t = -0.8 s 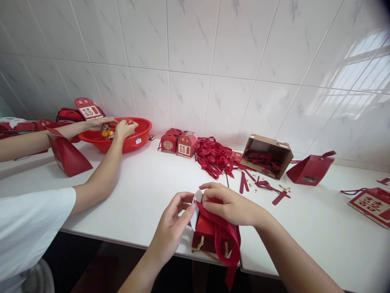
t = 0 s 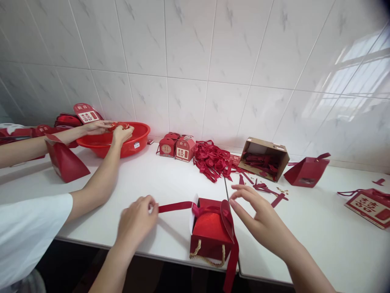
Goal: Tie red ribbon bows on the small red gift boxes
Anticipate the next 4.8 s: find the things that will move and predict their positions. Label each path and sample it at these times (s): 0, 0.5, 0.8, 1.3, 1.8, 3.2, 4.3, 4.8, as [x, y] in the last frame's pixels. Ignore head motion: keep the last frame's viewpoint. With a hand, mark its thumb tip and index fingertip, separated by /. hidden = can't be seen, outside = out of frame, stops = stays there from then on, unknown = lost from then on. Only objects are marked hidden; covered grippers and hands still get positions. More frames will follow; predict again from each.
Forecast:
shiny red gift box with gold rope handle: [211, 230] [212, 227] [213, 226] [218, 223] stops
red satin ribbon: [213, 210] [217, 212] [226, 211] [221, 210] [220, 209] [223, 203] [234, 204] [241, 207]
left hand: [160, 204]/[158, 210] [204, 206]/[201, 204] [202, 202]/[194, 217] [186, 201]/[181, 199] [187, 230]/[188, 209] [169, 164]/[177, 164] [230, 135]/[238, 142] [243, 163]/[235, 178]
right hand: [234, 200]/[231, 204] [231, 219]/[234, 229] [240, 217]/[245, 218] [255, 208]/[259, 211] [249, 228]/[237, 230] [279, 194]/[277, 193] [278, 134]/[267, 136] [245, 158]/[231, 155]

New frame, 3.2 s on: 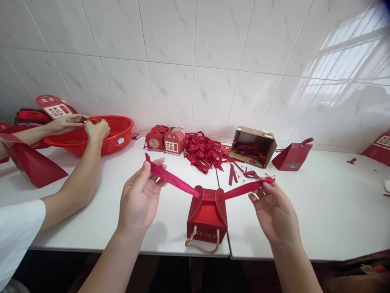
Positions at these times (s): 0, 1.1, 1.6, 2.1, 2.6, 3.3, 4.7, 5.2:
shiny red gift box with gold rope handle: [207, 216] [207, 216] [207, 216] [207, 216] [207, 216] [211, 217] [212, 225] [212, 223]
red satin ribbon: [210, 197] [216, 199] [225, 201] [217, 201] [211, 198] [211, 201] [213, 201] [217, 203]
left hand: [148, 161]/[158, 160] [212, 126]/[221, 133] [227, 155]/[220, 172] [211, 155]/[219, 177] [142, 192]/[141, 194] [199, 199]/[194, 196] [206, 203]/[217, 202] [209, 207]/[220, 211]
right hand: [265, 183]/[263, 182] [262, 122]/[252, 125] [229, 150]/[214, 148] [235, 169]/[217, 165] [293, 204]/[289, 207] [229, 203]/[225, 194] [213, 205]/[211, 207] [221, 212]/[224, 214]

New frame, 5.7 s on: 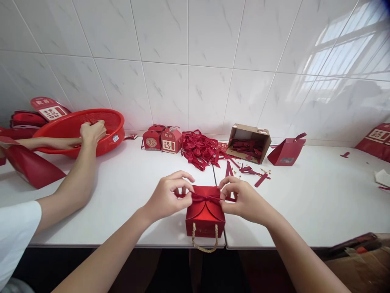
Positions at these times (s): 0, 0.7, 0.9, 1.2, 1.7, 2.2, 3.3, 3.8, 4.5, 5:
shiny red gift box with gold rope handle: [205, 212] [205, 212] [205, 212] [205, 212] [205, 212] [205, 212] [205, 212] [308, 192] [338, 182] [338, 182]
red satin ribbon: [206, 199] [205, 199] [205, 197] [204, 196] [204, 197] [200, 198] [205, 198] [313, 180] [346, 171] [346, 171]
red satin ribbon: hidden hidden hidden hidden hidden hidden hidden hidden [200, 164] [202, 193]
left hand: [191, 195]/[195, 199] [193, 194]/[186, 203] [187, 190]/[182, 196] [183, 191]/[181, 195] [186, 196]/[192, 182] [186, 202]/[186, 207] [178, 213]/[176, 192] [178, 215]/[179, 197] [211, 176]/[210, 169] [204, 202]/[205, 189]
right hand: [223, 205]/[223, 208] [229, 196]/[231, 202] [229, 201]/[233, 210] [229, 204]/[233, 213] [226, 194]/[228, 196] [206, 200]/[203, 201] [214, 235]/[227, 185] [286, 195]/[351, 199] [226, 214]/[224, 201] [228, 203]/[215, 197]

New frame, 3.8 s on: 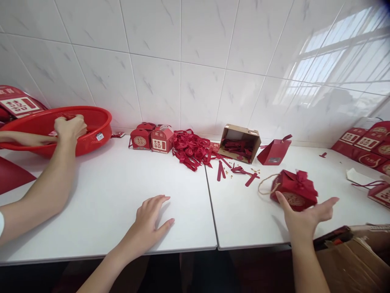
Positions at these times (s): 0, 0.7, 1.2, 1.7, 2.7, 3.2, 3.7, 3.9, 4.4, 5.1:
shiny red gift box with gold rope handle: [294, 192] [320, 182] stops
red satin ribbon: [299, 181] [326, 171] stops
matte red gift box with red cord handle: [162, 139] [162, 139] [162, 139] [162, 139] [162, 139] [162, 139] [162, 139] [162, 139] [165, 139] [179, 191]
red satin ribbon: hidden [193, 165] [195, 196] [191, 208] [197, 226] [203, 224] [212, 236] [215, 235] [248, 212] [249, 229]
left hand: [169, 219]/[171, 200] [204, 178]/[203, 171] [197, 205]/[198, 192] [188, 222]/[182, 209] [143, 246]/[144, 234] [153, 250]/[142, 274] [155, 279]/[153, 283] [174, 174]/[170, 166] [170, 137]/[159, 131] [162, 180]/[175, 175]
right hand: [276, 196]/[332, 198] [219, 216]/[217, 203] [221, 205]/[208, 199] [219, 216]/[201, 210] [250, 199]/[248, 191] [251, 195]/[252, 187] [258, 198]/[258, 192] [259, 200]/[260, 195] [256, 200]/[254, 197] [251, 205]/[249, 211]

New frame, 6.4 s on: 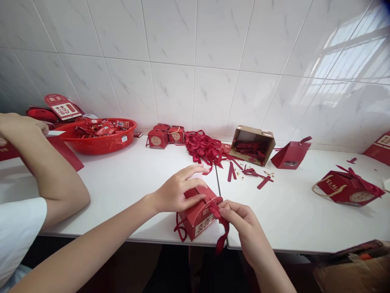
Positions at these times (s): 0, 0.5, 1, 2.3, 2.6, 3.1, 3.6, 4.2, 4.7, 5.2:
matte red gift box with red cord handle: [198, 211] [196, 216] [198, 213] [202, 221] [202, 221] [203, 221] [205, 222] [205, 218] [205, 216] [208, 215]
red satin ribbon: [223, 223] [211, 214] [238, 214] [213, 206] [212, 205] [213, 205] [213, 204] [204, 195] [216, 193] [216, 190]
left hand: [203, 196]/[206, 192] [206, 186]/[209, 191] [202, 180]/[194, 161] [191, 195]/[189, 180] [191, 194]/[190, 180] [193, 196]/[191, 182] [196, 198]/[192, 183] [168, 193]/[165, 198] [197, 185]/[192, 190] [202, 188]/[192, 193]
right hand: [220, 206]/[229, 225] [220, 199]/[220, 191] [300, 216]/[281, 218] [199, 192]/[202, 199] [201, 193]/[202, 198] [201, 191]/[201, 197] [201, 191]/[201, 198] [232, 186]/[231, 188] [226, 196]/[228, 205] [226, 194]/[223, 188]

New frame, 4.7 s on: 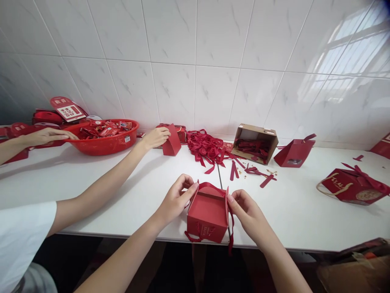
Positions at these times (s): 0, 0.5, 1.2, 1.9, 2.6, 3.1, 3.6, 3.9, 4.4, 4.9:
red satin ribbon: [218, 191] [218, 188] [211, 195] [215, 198] [212, 198] [209, 193] [209, 191] [209, 191] [211, 195] [212, 196]
left hand: [199, 183]/[195, 189] [204, 186]/[195, 192] [205, 195]/[197, 191] [191, 194]/[182, 205] [182, 200]/[171, 203] [177, 218]/[182, 219] [166, 196]/[170, 190] [146, 170]/[154, 166] [197, 134]/[198, 131] [207, 129]/[210, 145]
right hand: [229, 195]/[231, 203] [228, 192]/[225, 186] [217, 199]/[219, 187] [240, 193]/[259, 207] [240, 197]/[254, 211] [245, 210]/[242, 226] [252, 204]/[249, 200] [274, 182]/[271, 178] [261, 135]/[249, 134] [249, 128]/[236, 133]

